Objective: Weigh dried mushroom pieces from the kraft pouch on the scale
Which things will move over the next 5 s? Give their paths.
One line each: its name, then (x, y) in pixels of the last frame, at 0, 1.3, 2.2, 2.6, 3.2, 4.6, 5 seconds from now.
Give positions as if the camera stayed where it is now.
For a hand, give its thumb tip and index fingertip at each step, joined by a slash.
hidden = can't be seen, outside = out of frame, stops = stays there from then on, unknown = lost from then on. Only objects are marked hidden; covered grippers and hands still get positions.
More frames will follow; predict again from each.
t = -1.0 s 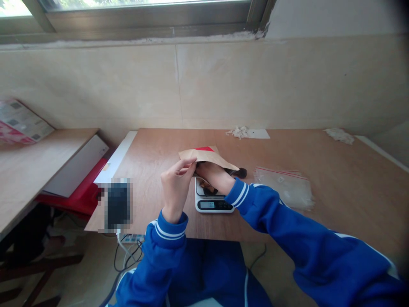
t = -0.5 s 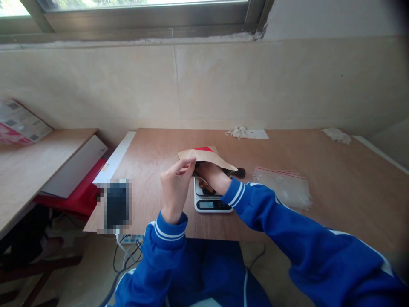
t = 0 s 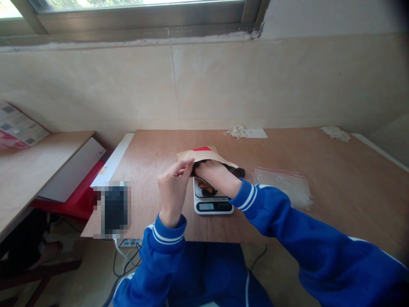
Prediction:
kraft paper pouch: (204, 157) (198, 141) (196, 136) stops
brown dried mushroom piece: hidden (238, 200) (245, 194) (237, 186) (214, 188) stops
dark jagged mushroom piece: (208, 194) (208, 194) (237, 188) (239, 189) (242, 191) stops
left hand: (192, 164)/(193, 161) (171, 127)/(174, 131) (195, 179)/(196, 175) (185, 177)/(185, 177) (184, 179)/(186, 179) stops
right hand: (199, 167)/(194, 169) (235, 184)/(234, 194) (238, 192)/(238, 187) (236, 188)/(235, 182) (215, 194)/(209, 193) (248, 207)/(240, 203) (210, 197)/(207, 191)

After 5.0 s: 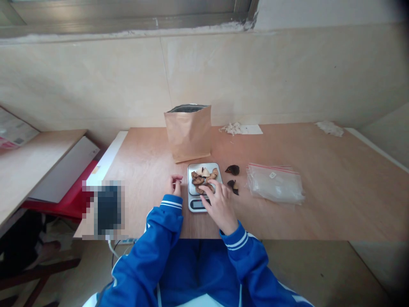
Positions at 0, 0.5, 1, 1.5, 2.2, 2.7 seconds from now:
round dark mushroom cap: (233, 171) (233, 171) (231, 169) (234, 169) (205, 186) (207, 187)
brown dried mushroom piece: (208, 187) (235, 183) (230, 180) stops
right hand: (203, 194)/(200, 189) (233, 188)/(232, 187) (231, 170)/(227, 168) (230, 169)/(228, 167) (201, 190)/(201, 191) (237, 198)/(234, 198)

